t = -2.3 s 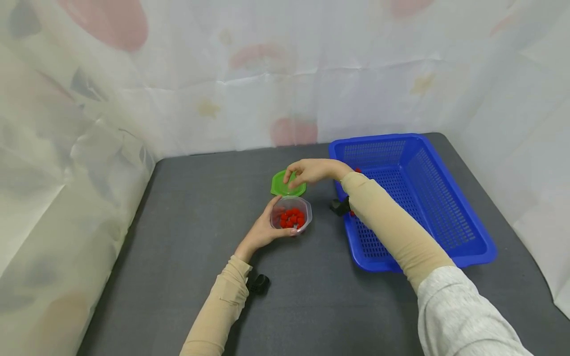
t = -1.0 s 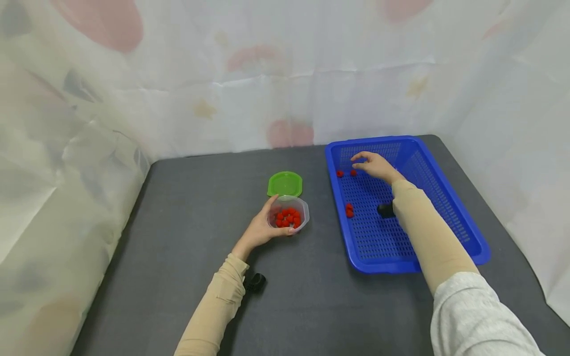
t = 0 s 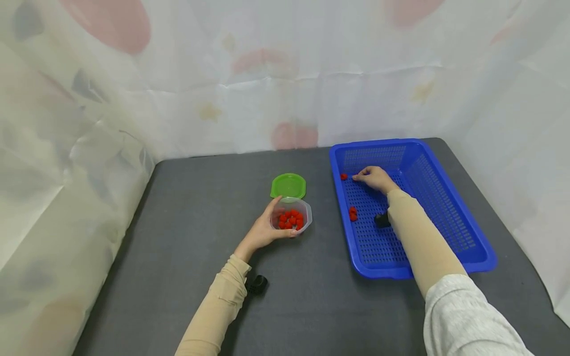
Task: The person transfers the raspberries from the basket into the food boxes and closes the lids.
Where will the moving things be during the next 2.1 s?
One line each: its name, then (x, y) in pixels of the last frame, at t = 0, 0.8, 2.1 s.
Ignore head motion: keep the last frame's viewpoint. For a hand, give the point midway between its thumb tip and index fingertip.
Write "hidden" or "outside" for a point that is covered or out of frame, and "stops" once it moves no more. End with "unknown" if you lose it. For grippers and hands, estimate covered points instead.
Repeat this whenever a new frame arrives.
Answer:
red raspberry: (356, 177) (360, 170) (316, 153)
right hand: (352, 178) (353, 173) (309, 155)

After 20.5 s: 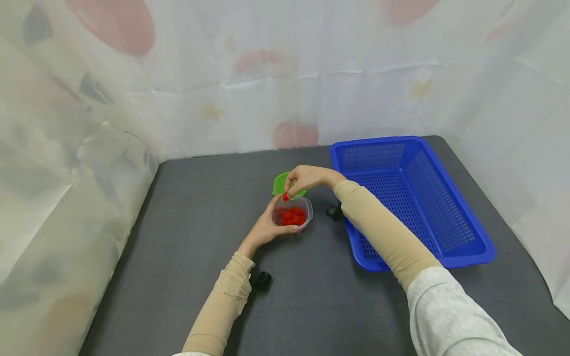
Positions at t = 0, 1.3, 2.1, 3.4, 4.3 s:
green plastic lid: (289, 185) (289, 185) (289, 185) (288, 175) (292, 200)
left hand: (283, 210) (276, 206) (262, 175) (261, 174) (269, 200)
right hand: (282, 195) (283, 194) (294, 167) (296, 166) (301, 197)

